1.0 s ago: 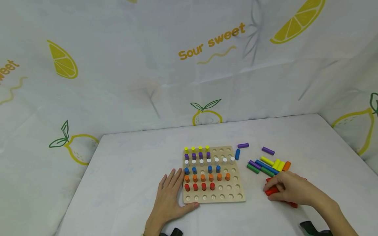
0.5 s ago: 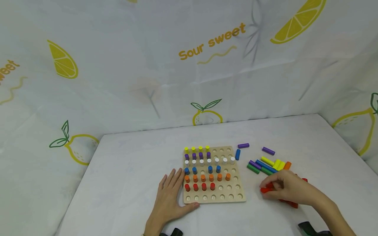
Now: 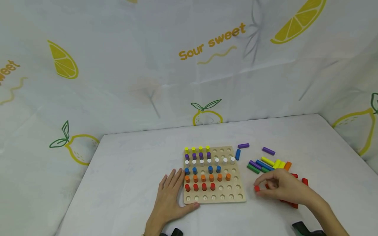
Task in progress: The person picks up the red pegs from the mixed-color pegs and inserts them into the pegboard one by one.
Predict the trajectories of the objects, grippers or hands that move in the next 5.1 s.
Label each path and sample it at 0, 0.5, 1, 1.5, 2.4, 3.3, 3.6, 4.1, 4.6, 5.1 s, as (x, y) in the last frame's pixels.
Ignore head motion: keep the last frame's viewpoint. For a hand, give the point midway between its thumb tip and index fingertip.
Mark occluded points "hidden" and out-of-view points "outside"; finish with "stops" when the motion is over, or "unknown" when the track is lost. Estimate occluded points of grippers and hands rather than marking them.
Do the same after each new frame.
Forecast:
red wooden peg: (258, 189) (244, 183) (229, 184) (221, 184) stops
right hand: (261, 192) (248, 186) (233, 186) (224, 187) (223, 189) (224, 188) (226, 188) (233, 187) (248, 187) (260, 188)

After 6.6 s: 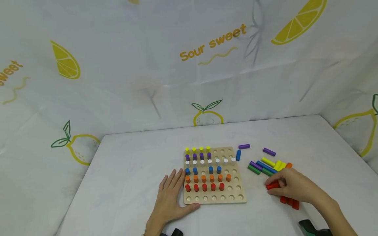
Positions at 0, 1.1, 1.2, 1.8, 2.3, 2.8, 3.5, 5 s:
red wooden peg: (273, 186) (255, 182) (253, 182) (240, 182) (231, 186) stops
right hand: (272, 192) (260, 185) (258, 184) (245, 184) (235, 187) (234, 188) (234, 189) (263, 186)

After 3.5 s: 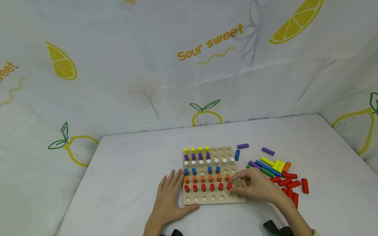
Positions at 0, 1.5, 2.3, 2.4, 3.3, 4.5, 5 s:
red wooden peg: (275, 180) (275, 180) (274, 180) (274, 180) (267, 179) (238, 182) (237, 183)
right hand: (233, 189) (262, 185) (272, 186) (273, 186) (269, 184) (243, 185) (241, 186)

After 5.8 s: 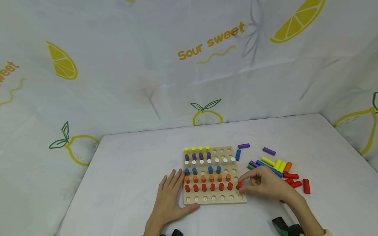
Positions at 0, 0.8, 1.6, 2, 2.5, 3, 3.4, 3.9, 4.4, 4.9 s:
red wooden peg: (289, 182) (289, 182) (289, 182) (289, 182) (289, 182) (286, 182) (286, 181) (286, 181) (285, 180) (283, 178)
red wooden peg: (290, 199) (290, 199) (290, 199) (290, 199) (290, 199) (290, 198) (291, 198) (291, 198) (310, 207) (318, 212)
red wooden peg: (296, 202) (296, 202) (296, 202) (296, 202) (296, 202) (296, 201) (297, 202) (297, 201) (318, 211) (334, 220)
right hand: (243, 188) (245, 188) (266, 187) (280, 187) (287, 189) (284, 188) (285, 188) (285, 186) (285, 185) (284, 183)

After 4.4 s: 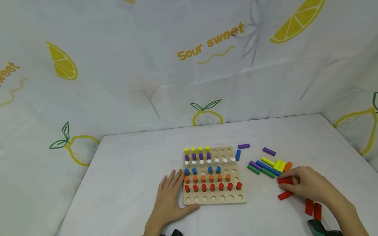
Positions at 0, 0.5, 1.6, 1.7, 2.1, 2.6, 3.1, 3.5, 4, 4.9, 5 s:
red wooden peg: (285, 180) (282, 178) (263, 177) (260, 177) (245, 179) (213, 188) (191, 195) (185, 195) stops
red wooden peg: (309, 207) (318, 212) stops
red wooden peg: (318, 211) (333, 220) stops
right hand: (285, 185) (284, 183) (266, 181) (264, 181) (248, 183) (216, 192) (194, 199) (187, 200) stops

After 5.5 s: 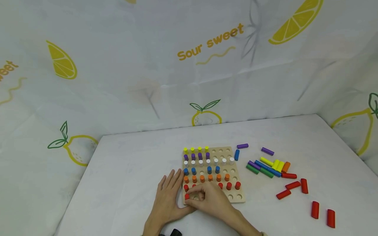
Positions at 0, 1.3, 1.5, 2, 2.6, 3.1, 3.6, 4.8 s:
red wooden peg: (283, 194) (283, 194) (283, 194) (283, 194) (283, 194) (285, 194) (284, 193) (249, 184)
right hand: (190, 200) (229, 192) (240, 192) (266, 194) (287, 196) (283, 200) (281, 196) (250, 188)

